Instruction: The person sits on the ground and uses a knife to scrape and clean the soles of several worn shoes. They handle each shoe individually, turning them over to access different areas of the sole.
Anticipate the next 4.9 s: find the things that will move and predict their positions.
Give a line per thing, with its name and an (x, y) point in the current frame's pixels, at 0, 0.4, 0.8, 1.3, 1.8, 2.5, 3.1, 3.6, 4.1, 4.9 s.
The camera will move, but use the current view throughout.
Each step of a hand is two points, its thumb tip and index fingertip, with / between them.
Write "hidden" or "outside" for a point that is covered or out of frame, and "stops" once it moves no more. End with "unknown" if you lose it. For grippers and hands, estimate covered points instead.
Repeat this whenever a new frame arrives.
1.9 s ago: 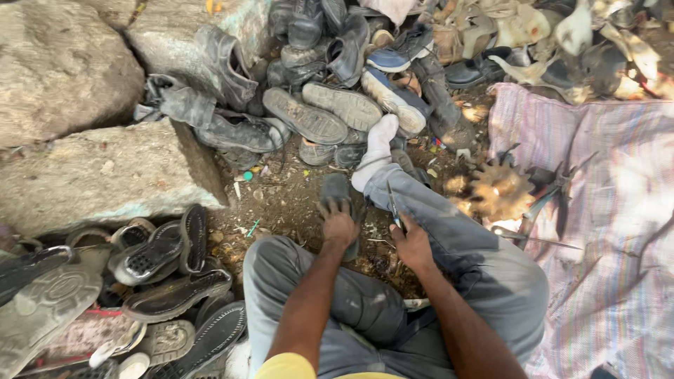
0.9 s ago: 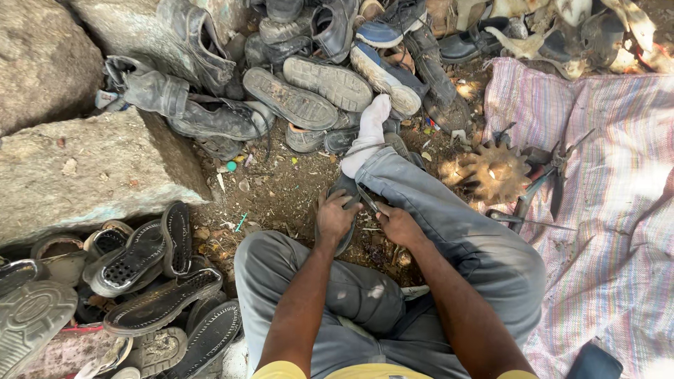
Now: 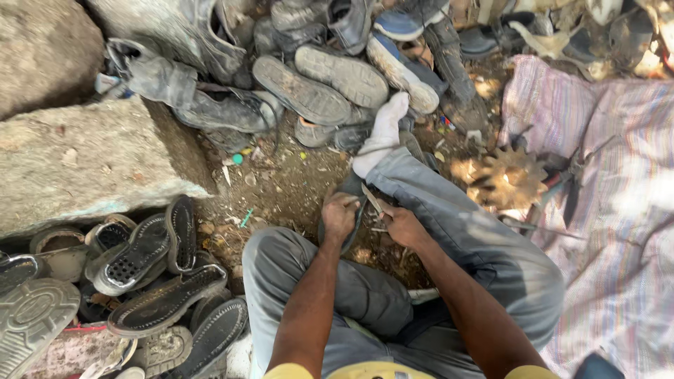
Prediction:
knife with blue handle: (374, 203) (377, 214) (370, 205) (371, 206) (363, 197) (352, 184) (346, 183) hidden hidden (593, 265)
dark worn sandal sole: (349, 198) (353, 203) (352, 197) (358, 203) (361, 202) (358, 227) (358, 230) (356, 220) (358, 207) (355, 207)
dark sandal strap: hidden hidden hidden hidden (345, 214) (342, 186) (340, 188) (340, 185) (295, 180) (660, 247)
left hand: (358, 205)/(358, 202) (359, 203)/(358, 200) (356, 203)/(355, 199) (359, 204)/(359, 201) (340, 192)/(337, 186) (343, 189)/(338, 189) (342, 190)/(338, 191) (341, 189)/(336, 193) (306, 178)/(310, 184) (352, 197)/(334, 195)
right hand: (386, 216)/(379, 198) (390, 228)/(384, 210) (381, 219)/(371, 198) (376, 218)/(374, 203) (366, 246)/(363, 211) (356, 192)/(355, 182) (352, 194)/(350, 187) (360, 210)/(357, 197) (371, 249)/(361, 218) (572, 242)/(581, 244)

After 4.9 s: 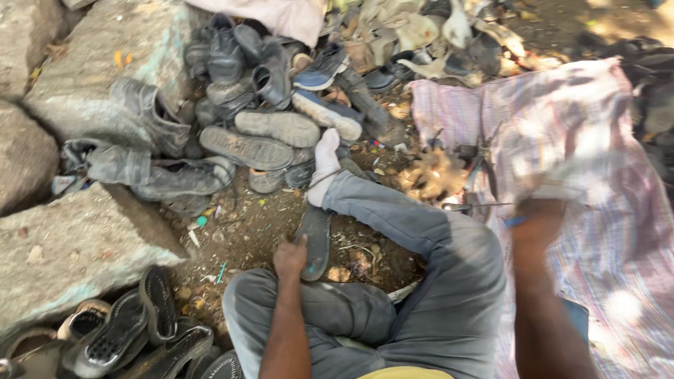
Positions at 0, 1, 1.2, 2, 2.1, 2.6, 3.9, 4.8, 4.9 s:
knife with blue handle: (518, 220) (554, 30) (416, 121) (331, 234) (333, 229) (332, 229) (340, 223) (315, 212) (314, 212)
dark worn sandal sole: (314, 240) outside hidden hidden hidden hidden hidden hidden hidden
grey worn sandal: (246, 148) (246, 148) (246, 148) (246, 148) (246, 148) (246, 149) (310, 228) stops
left hand: (305, 230)/(289, 234) (318, 242)/(326, 248) (322, 236)/(326, 243) (292, 177)/(272, 148) (292, 177)/(266, 147) (273, 173)/(264, 147) (327, 243)/(308, 223) (312, 228)/(300, 224) (312, 227)/(301, 224)
right hand: (495, 207)/(503, 206) (516, 35)/(514, 37) (407, 131)/(409, 115) (337, 248)/(342, 235) (338, 246)/(344, 231) (338, 244)/(341, 232) (351, 236)/(349, 230) (326, 221)/(320, 212) (328, 222)/(321, 213)

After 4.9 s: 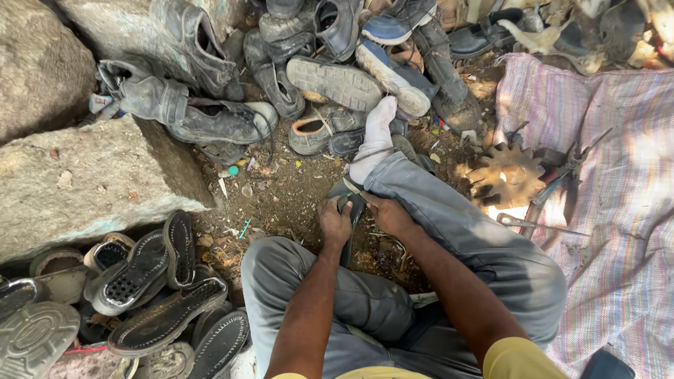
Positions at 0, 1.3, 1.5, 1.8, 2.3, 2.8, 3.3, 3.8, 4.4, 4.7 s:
knife with blue handle: (356, 191) (362, 212) (367, 221) (366, 224) (354, 211) (356, 218) (345, 208) (341, 213) (359, 234) (356, 221)
grey worn sandal: (345, 208) (341, 211) (341, 212) (337, 210) (340, 200) (339, 198) (334, 195) (329, 198) (345, 196) (345, 196)
grey striped sandal strap: hidden hidden (339, 201) (337, 196) (336, 190) (336, 189) (329, 190) (325, 191) (289, 180) (296, 185)
left hand: (350, 206)/(339, 198) (350, 221)/(325, 210) (357, 226)/(347, 221) (352, 210)/(346, 214) (344, 205)/(339, 204) (342, 204)/(336, 204) (336, 205)/(332, 204) (331, 204)/(328, 204) (284, 193)/(288, 185) (314, 189)/(301, 183)
right hand: (369, 206)/(364, 194) (371, 221)/(368, 208) (370, 229)/(369, 216) (367, 232)/(366, 218) (356, 215)/(358, 219) (359, 219)/(363, 227) (349, 215)/(352, 221) (344, 220)/(347, 223) (367, 236)/(372, 241) (362, 238)/(362, 238)

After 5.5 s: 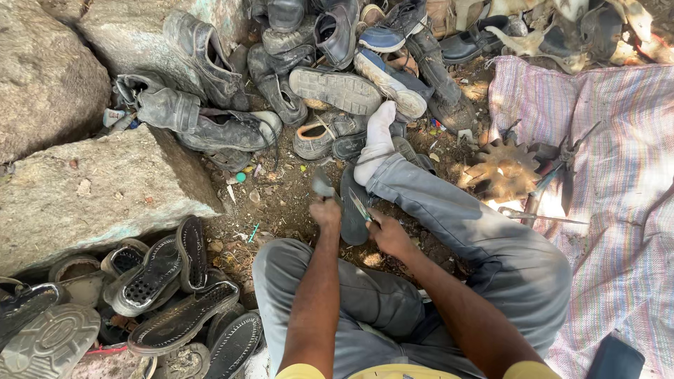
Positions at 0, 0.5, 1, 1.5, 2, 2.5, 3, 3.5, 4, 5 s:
knife with blue handle: (361, 210) (344, 198) (344, 202) (346, 208) (336, 197) (360, 206) (385, 215) (421, 204) (418, 205) hidden
grey worn sandal: (354, 204) (354, 204) (354, 204) (354, 204) (354, 204) (354, 204) (354, 204) (395, 178) (374, 215) (554, 10)
grey striped sandal strap: (322, 185) (320, 186) (314, 187) (303, 185) (303, 188) (294, 190) (276, 195) hidden hidden hidden
left hand: (333, 188)/(332, 188) (330, 189)/(333, 189) (326, 188)/(330, 189) (317, 186)/(323, 195) (316, 187)/(323, 192) (297, 186)/(307, 188) (305, 188)/(308, 188) (385, 184)/(365, 177) (344, 220)/(342, 234) (352, 201)/(345, 199)
right hand: (367, 224)/(368, 208) (346, 203)/(344, 189) (348, 209)/(345, 201) (353, 223)/(351, 211) (345, 209)/(344, 204) (351, 238)/(349, 223) (389, 234)/(396, 224) (423, 226)/(425, 210) (406, 222)/(416, 218) (509, 77)/(521, 69)

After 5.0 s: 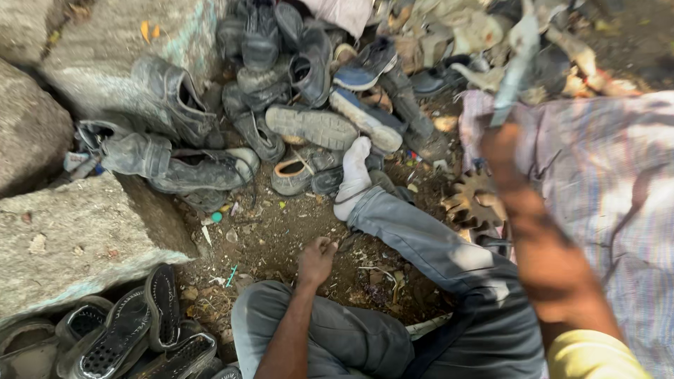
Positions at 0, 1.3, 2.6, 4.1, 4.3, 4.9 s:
knife with blue handle: hidden (400, 251) hidden (350, 242) (351, 240) (346, 244)
blue sneaker with white sole: (366, 118) (320, 225) (318, 222) (324, 223) stops
left hand: (333, 244)/(326, 241) (305, 232)/(298, 229) (316, 262)/(309, 252) (323, 258)/(324, 255) (328, 262)/(329, 256) (329, 262)/(328, 260)
right hand: (478, 119)/(488, 112) (388, 278)/(398, 272) outside (349, 267)/(352, 263) (342, 264)/(344, 257) (348, 272)/(348, 258)

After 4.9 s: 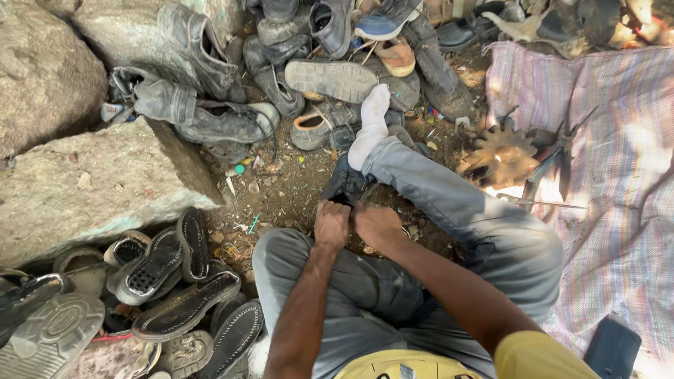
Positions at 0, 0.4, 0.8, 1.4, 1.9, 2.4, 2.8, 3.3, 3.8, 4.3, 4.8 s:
knife with blue handle: (363, 198) (363, 204) (363, 210) (363, 218) (368, 203) (359, 205) (366, 217) (368, 223) (368, 215) (372, 225) (377, 229)
left hand: (346, 216)/(346, 215) (348, 214)/(345, 216) (350, 211)/(346, 213) (351, 214)/(349, 214) (360, 217)/(346, 214) (354, 210)/(351, 208) (350, 209)/(349, 208) (352, 214)/(342, 216) (356, 206)/(350, 205) (356, 206)/(350, 206) (364, 210)/(360, 209)
right hand: (363, 224)/(364, 212) (363, 225)/(365, 219) (364, 228)/(363, 214) (369, 232)/(372, 226) (383, 221)/(382, 204) (374, 219)/(373, 205) (379, 232)/(379, 219) (378, 236)/(379, 225) (372, 225)/(378, 225) (375, 233)/(379, 235) (376, 236)/(379, 234)

